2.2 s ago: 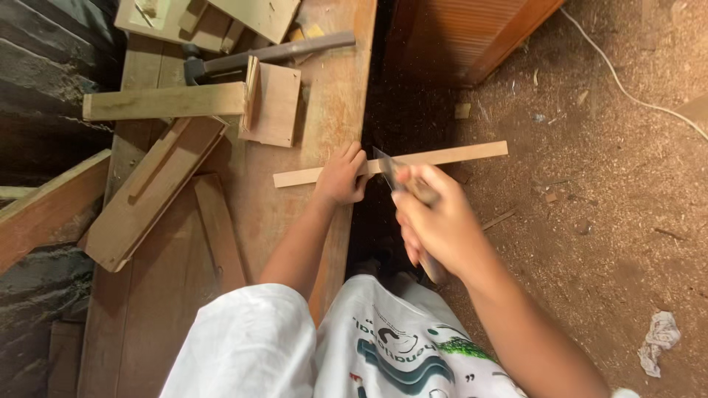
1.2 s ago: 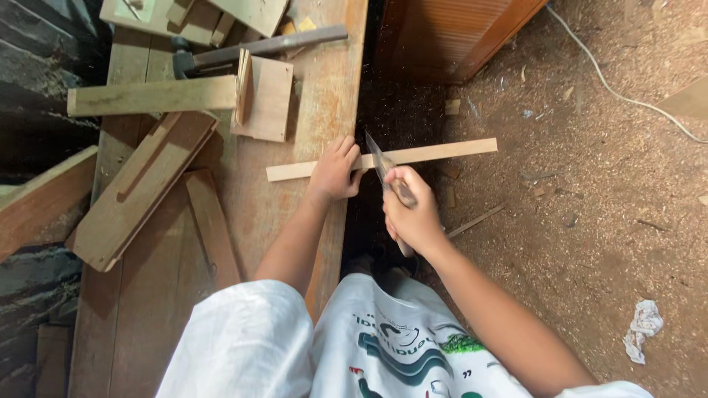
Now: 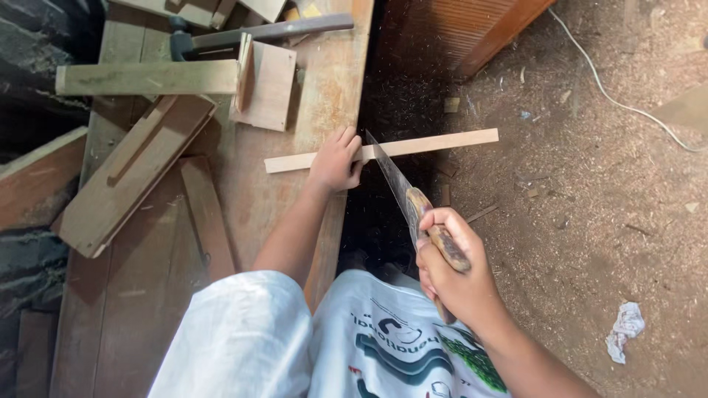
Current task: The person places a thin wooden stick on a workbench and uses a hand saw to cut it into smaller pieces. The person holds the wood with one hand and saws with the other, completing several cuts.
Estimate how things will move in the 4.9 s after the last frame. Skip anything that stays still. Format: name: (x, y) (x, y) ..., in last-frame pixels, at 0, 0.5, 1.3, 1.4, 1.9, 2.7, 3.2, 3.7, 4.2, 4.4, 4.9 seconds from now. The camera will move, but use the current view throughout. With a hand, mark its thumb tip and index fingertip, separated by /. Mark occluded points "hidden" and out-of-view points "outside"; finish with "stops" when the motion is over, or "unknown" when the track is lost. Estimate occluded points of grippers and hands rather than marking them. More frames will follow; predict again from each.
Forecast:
thin light wooden stick: (383, 150) (379, 149) (378, 146) (380, 149) (376, 150) (378, 143) (377, 141) (377, 145) (377, 138) (374, 138) (387, 150)
hand saw with wooden handle: (413, 205) (399, 202) (399, 203) (390, 186) (394, 201) (384, 175) (396, 189) (403, 169) (400, 168) (385, 155) (402, 199)
right hand: (418, 238)/(420, 228) (401, 250)/(403, 240) (406, 252)/(409, 247) (388, 217)/(390, 212) (396, 240)/(400, 236) (370, 198)/(371, 184) (391, 230)/(398, 220) (406, 189)/(407, 179) (401, 194)/(402, 182) (379, 175)/(379, 163) (427, 258)/(417, 240)

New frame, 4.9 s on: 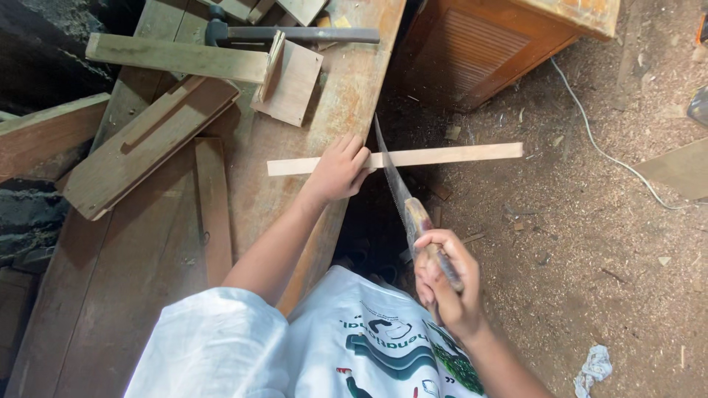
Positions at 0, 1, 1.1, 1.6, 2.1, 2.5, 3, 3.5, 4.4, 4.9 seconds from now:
thin light wooden stick: (395, 159) (348, 138) (346, 138) (356, 141) (356, 136) (354, 135) (354, 130) stops
hand saw with wooden handle: (409, 203) (356, 177) (358, 175) (363, 177) (362, 171) (365, 164) (360, 164) stops
left hand: (365, 172)/(364, 159) (331, 153)/(324, 146) (328, 154)/(321, 143) (333, 126)/(328, 124) (331, 123)/(328, 123) (332, 124)/(328, 122) (332, 121)/(328, 120) (333, 121)/(328, 120) (331, 119)/(327, 116) (328, 119)/(324, 115)
right hand: (425, 262)/(416, 245) (387, 241)/(385, 210) (385, 228)/(382, 208) (385, 233)/(384, 211) (388, 234)/(386, 220) (394, 227)/(393, 221) (389, 232)/(386, 223) (384, 229)/(383, 219) (388, 233)/(386, 222) (385, 228)/(386, 213)

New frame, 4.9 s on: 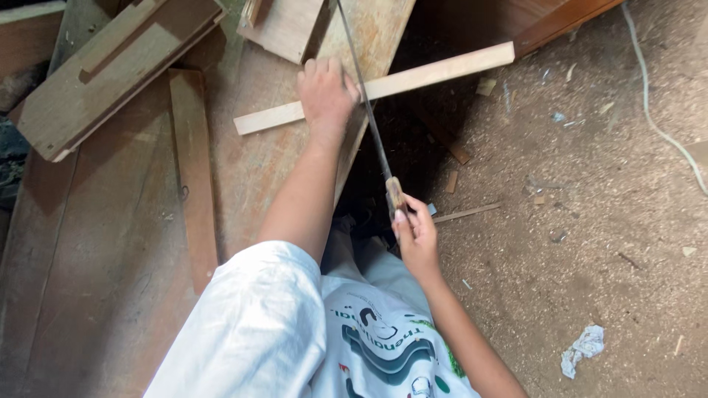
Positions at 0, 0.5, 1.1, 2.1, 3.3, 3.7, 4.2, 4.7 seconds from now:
thin light wooden stick: (374, 88) (373, 90) (377, 95) (357, 87) (372, 66) stops
hand saw with wooden handle: (374, 130) (382, 153) (376, 132) (374, 134) (374, 108) (372, 106) (368, 105) (366, 103)
left hand: (343, 74)/(339, 68) (346, 76)/(341, 72) (349, 81)/(343, 76) (329, 113)/(336, 95) (353, 67)/(337, 66) stops
right hand: (397, 214)/(399, 196) (404, 233)/(410, 204) (398, 218)/(404, 191) (402, 210)/(405, 179) (398, 187)/(402, 160) (400, 184)/(403, 157) (396, 176)/(398, 149) (391, 178)/(396, 151)

